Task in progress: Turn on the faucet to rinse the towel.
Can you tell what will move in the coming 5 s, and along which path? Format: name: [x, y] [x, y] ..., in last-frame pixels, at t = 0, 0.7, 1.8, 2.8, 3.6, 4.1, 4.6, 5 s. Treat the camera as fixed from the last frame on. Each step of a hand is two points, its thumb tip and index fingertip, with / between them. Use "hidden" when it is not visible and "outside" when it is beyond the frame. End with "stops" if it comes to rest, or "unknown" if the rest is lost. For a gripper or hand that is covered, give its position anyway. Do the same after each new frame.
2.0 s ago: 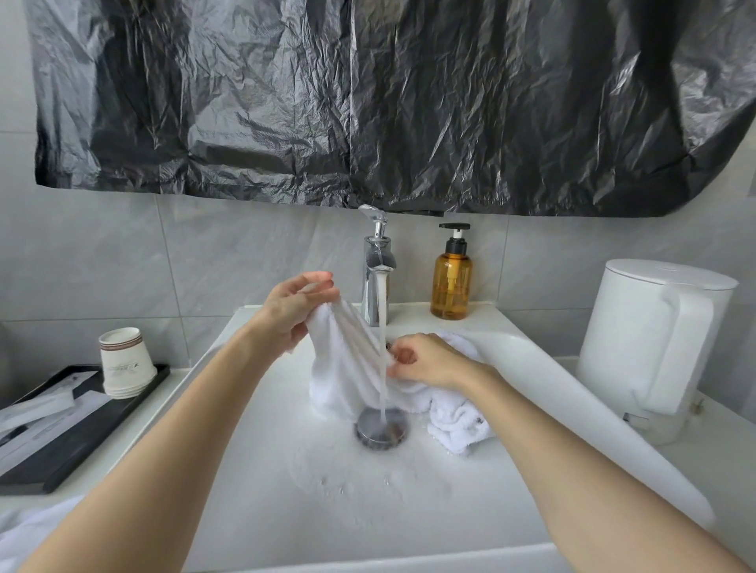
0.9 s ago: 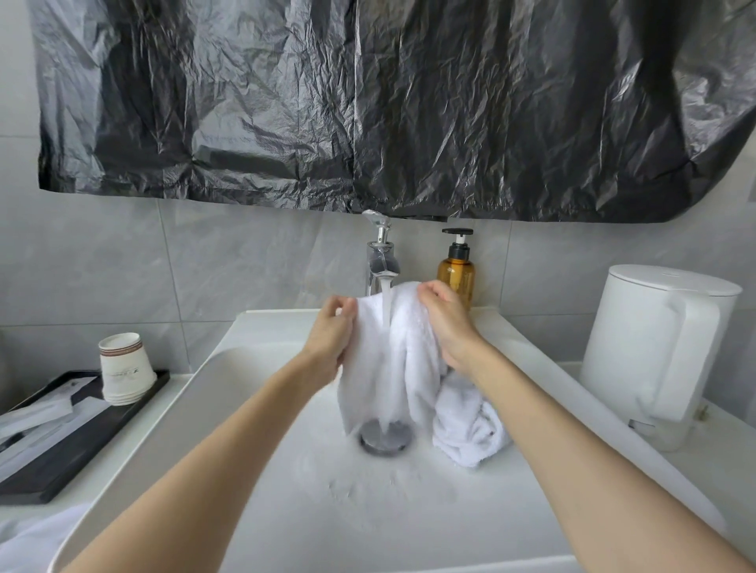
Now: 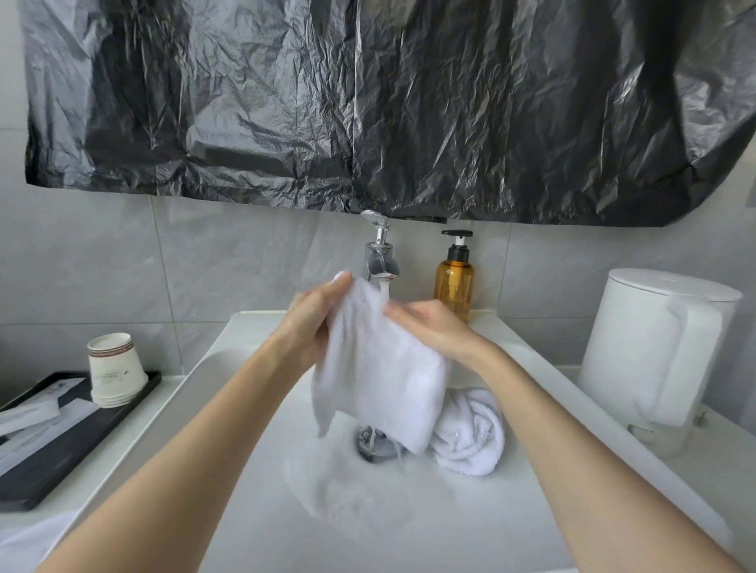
white towel: [399, 378] [401, 412] [408, 382] [409, 394] [421, 386] [409, 399] [413, 406] [397, 395]
left hand: [352, 273]/[365, 296] [373, 291]/[387, 311] [378, 291]/[384, 306] [360, 293]/[361, 308] [386, 311]/[367, 326] [372, 288]/[388, 309] [367, 305]/[376, 334] [344, 269]/[329, 303]
right hand: [383, 300]/[401, 324] [382, 290]/[381, 306] [391, 301]/[382, 300] [380, 373]/[388, 343] [390, 361]/[387, 327] [381, 305]/[384, 299] [378, 316]/[383, 333] [374, 389]/[376, 369]

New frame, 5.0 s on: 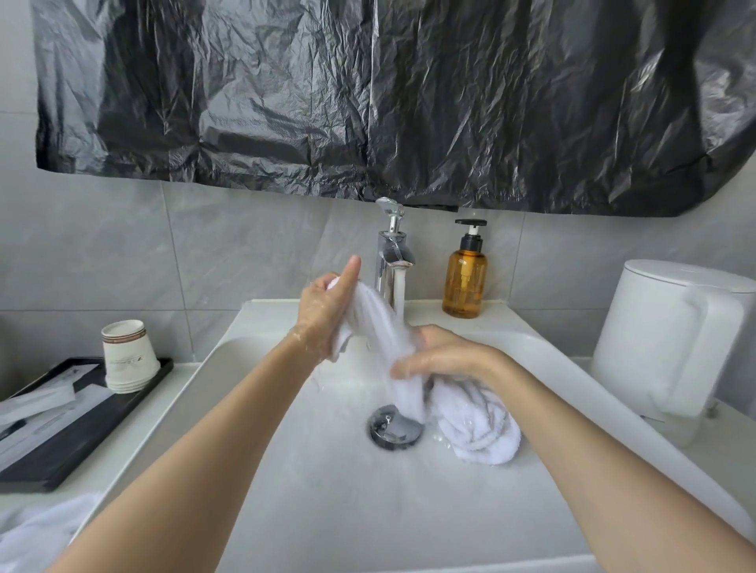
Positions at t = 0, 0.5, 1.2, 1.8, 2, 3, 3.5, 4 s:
white towel: [411, 384] [412, 386] [418, 393] [422, 376] [416, 389] [435, 364] [425, 391] [424, 378]
left hand: [359, 258]/[343, 291] [323, 295]/[307, 310] [395, 304]/[360, 325] [388, 266]/[384, 289] [395, 274]/[401, 298] [381, 307]/[382, 295] [387, 277]/[392, 305] [378, 259]/[383, 300]
right hand: [388, 378]/[389, 358] [379, 355]/[394, 316] [396, 379]/[391, 350] [402, 295]/[393, 290] [409, 281]/[399, 300] [431, 292]/[426, 296] [400, 278]/[394, 306] [381, 299]/[410, 314]

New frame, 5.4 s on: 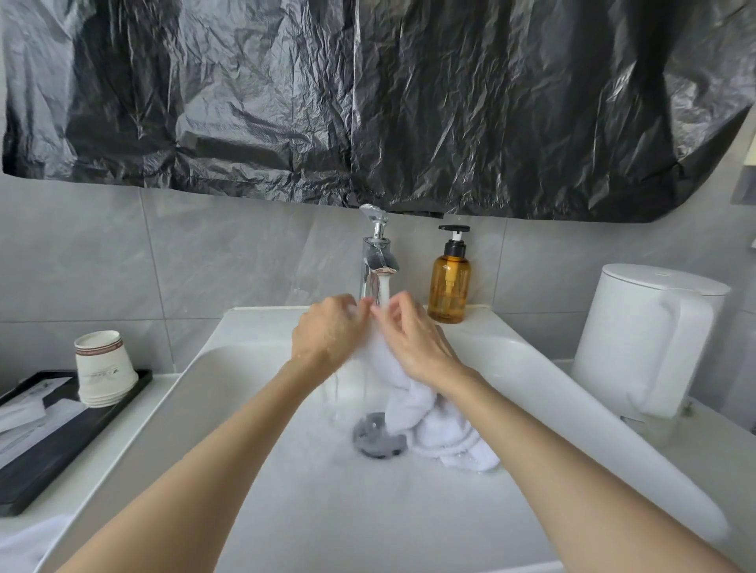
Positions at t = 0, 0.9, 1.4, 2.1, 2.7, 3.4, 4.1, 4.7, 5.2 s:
white towel: [413, 399] [408, 386] [404, 408] [416, 390] [419, 361] [403, 390] [421, 379] [400, 379] [396, 399]
left hand: [362, 293]/[357, 319] [394, 308]/[392, 317] [371, 276]/[378, 311] [385, 303]/[373, 351] [318, 311]/[302, 336] [369, 281]/[370, 315] [399, 332]/[383, 334] [374, 298]/[363, 319] [380, 282]/[384, 304]
right hand: [373, 302]/[387, 317] [387, 320]/[404, 295] [375, 306]/[374, 316] [382, 308]/[397, 306] [397, 321]/[389, 314] [377, 292]/[365, 308] [411, 277]/[412, 306] [377, 288]/[379, 312] [388, 278]/[375, 296]

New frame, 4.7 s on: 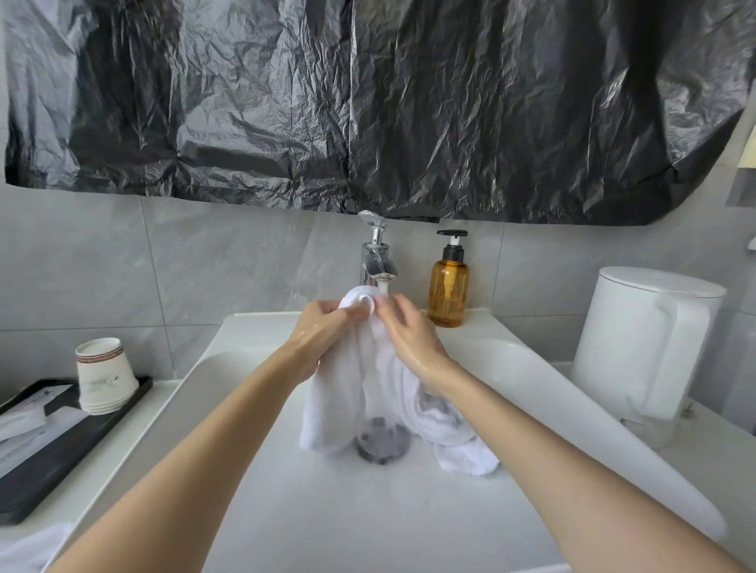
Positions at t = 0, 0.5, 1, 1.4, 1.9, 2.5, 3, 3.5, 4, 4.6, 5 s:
white towel: [399, 384] [396, 404] [426, 383] [425, 375] [402, 405] [428, 375] [415, 406] [417, 405] [425, 374] [407, 406] [394, 399]
left hand: [373, 303]/[362, 324] [379, 288]/[383, 309] [396, 306]/[388, 317] [375, 314]/[388, 326] [359, 288]/[375, 319] [397, 341]/[383, 327] [368, 282]/[381, 296] [368, 292]/[367, 320] [407, 312]/[407, 315] [370, 291]/[375, 327] [324, 270]/[324, 305]
right hand: [376, 294]/[378, 317] [387, 283]/[374, 302] [400, 282]/[400, 315] [423, 297]/[411, 303] [386, 295]/[382, 326] [453, 285]/[433, 294] [380, 292]/[373, 297] [386, 305]/[388, 318] [419, 272]/[415, 286] [396, 286]/[393, 322] [348, 388]/[374, 363]

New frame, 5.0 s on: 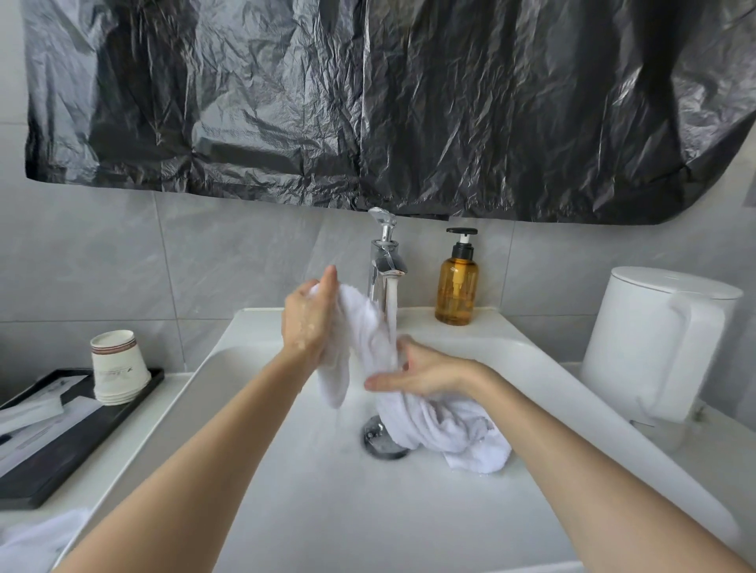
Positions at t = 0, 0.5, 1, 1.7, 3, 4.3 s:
white towel: [402, 396] [420, 373] [430, 371] [407, 391] [433, 349] [414, 379]
left hand: [334, 267]/[334, 301] [349, 287]/[350, 297] [372, 335]/[373, 313] [389, 287]/[391, 317] [388, 337]/[394, 327] [383, 291]/[377, 308]
right hand: [357, 384]/[383, 360] [395, 330]/[391, 330] [421, 310]/[427, 314] [391, 292]/[383, 323] [467, 285]/[447, 282] [405, 303]/[404, 306]

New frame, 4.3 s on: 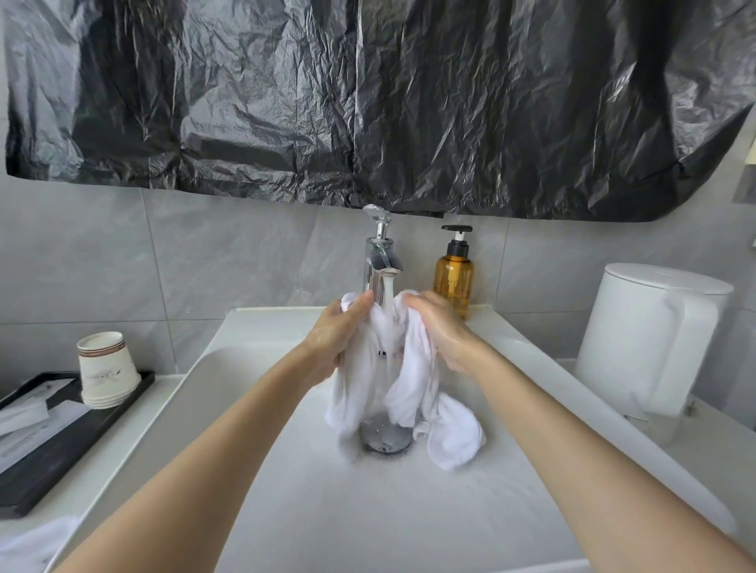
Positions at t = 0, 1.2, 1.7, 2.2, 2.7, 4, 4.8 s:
white towel: [411, 378] [410, 395] [409, 412] [413, 379] [404, 409] [416, 383] [397, 401]
left hand: [378, 289]/[372, 307] [385, 290]/[391, 304] [359, 303]/[365, 332] [387, 285]/[375, 276] [378, 309]/[380, 321] [398, 348]/[398, 323] [375, 293]/[388, 324]
right hand: [400, 301]/[400, 305] [395, 297]/[381, 309] [392, 314]/[387, 333] [423, 284]/[415, 298] [391, 313]/[382, 333] [396, 303]/[389, 313] [392, 293]/[383, 325]

